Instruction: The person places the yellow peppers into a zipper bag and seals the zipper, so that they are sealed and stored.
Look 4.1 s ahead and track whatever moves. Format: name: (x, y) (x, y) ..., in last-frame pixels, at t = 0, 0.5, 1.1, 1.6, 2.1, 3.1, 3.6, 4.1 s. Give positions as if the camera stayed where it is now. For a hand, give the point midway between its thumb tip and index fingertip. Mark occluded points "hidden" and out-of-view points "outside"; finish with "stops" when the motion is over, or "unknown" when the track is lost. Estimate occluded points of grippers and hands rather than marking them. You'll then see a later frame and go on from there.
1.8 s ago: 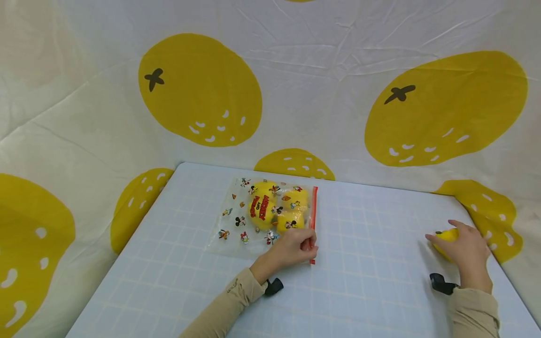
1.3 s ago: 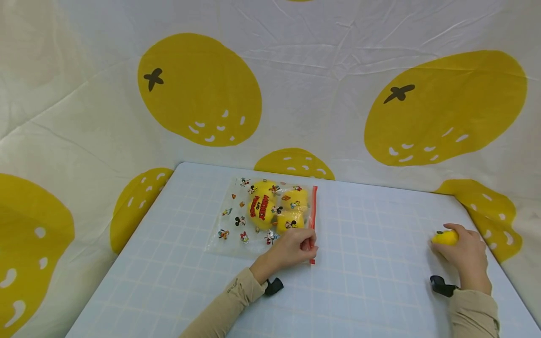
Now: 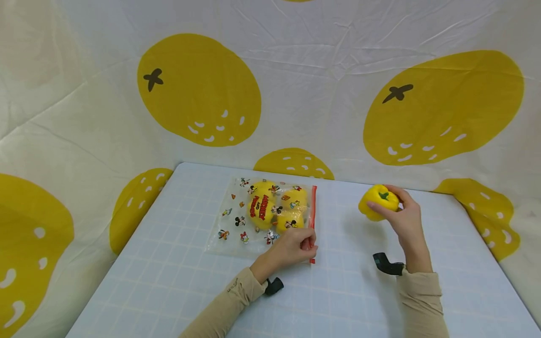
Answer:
yellow bell pepper: (379, 202) (331, 209) (313, 218) (307, 217) (300, 218) (287, 220) stops
left hand: (315, 250) (315, 250) (315, 250) (314, 249) (314, 250) (314, 250) (315, 249) (308, 263)
right hand: (381, 194) (338, 204) (320, 216) (316, 218) (314, 226) (310, 232) (315, 225) (317, 259)

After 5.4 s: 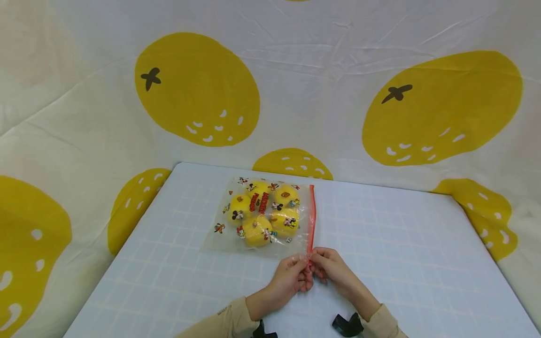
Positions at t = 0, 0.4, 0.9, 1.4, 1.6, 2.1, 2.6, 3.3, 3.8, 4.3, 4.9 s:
left hand: (309, 267) (309, 267) (309, 269) (310, 267) (307, 268) (309, 267) (313, 263) (313, 264) (314, 263) (305, 273) (298, 268)
right hand: (309, 263) (308, 261) (309, 249) (309, 233) (308, 231) (309, 227) (310, 224) (311, 196) (310, 189) (311, 192) (310, 210)

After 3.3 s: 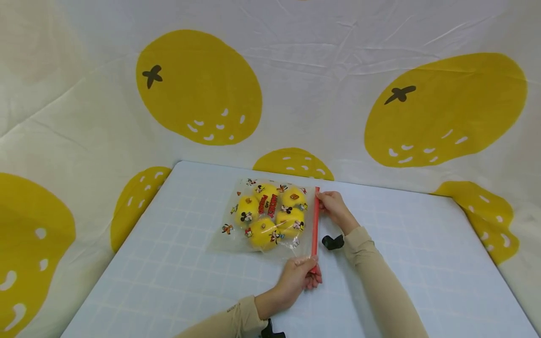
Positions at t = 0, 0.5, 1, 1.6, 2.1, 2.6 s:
left hand: (320, 269) (321, 268) (312, 278) (305, 273) (279, 263) (242, 223)
right hand: (316, 198) (316, 191) (317, 194) (316, 213) (318, 230) (321, 239)

